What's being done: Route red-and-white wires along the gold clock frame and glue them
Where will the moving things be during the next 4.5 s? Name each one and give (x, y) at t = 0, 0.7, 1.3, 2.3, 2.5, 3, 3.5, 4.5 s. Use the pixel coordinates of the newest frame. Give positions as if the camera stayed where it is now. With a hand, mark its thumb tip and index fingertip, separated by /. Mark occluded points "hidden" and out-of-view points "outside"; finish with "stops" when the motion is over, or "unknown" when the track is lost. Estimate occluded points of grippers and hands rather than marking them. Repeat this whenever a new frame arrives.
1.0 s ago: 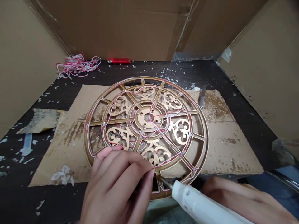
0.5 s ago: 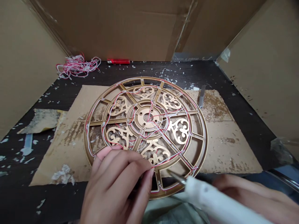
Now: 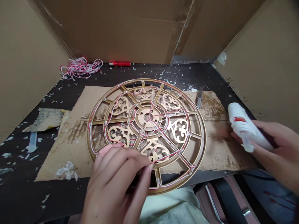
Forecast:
red-and-white wire strand: (154, 162) (164, 154) (158, 161) (157, 158) (159, 157) (160, 158) (159, 156) (163, 159)
left hand: (143, 169)/(150, 165) (147, 161)/(156, 158) (146, 169)/(155, 159) (141, 177)/(154, 167) (141, 178)/(152, 168) (145, 176)/(158, 164) (147, 166)/(154, 159) (147, 165)/(158, 154)

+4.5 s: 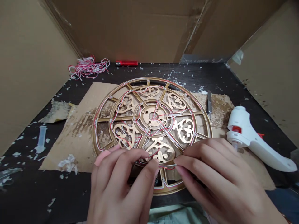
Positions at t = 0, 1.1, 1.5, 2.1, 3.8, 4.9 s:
red-and-white wire strand: (164, 166) (163, 166) (162, 165) (161, 167) (159, 165) (157, 166)
left hand: (145, 169)/(158, 159) (148, 177)/(159, 168) (146, 170)/(152, 165) (150, 176)/(160, 168) (178, 199)/(175, 174) (144, 175)/(149, 164)
right hand: (183, 165)/(178, 167) (175, 168)/(172, 167) (179, 163)/(173, 167) (175, 174)/(165, 166) (191, 179)/(178, 187) (180, 179)/(173, 178)

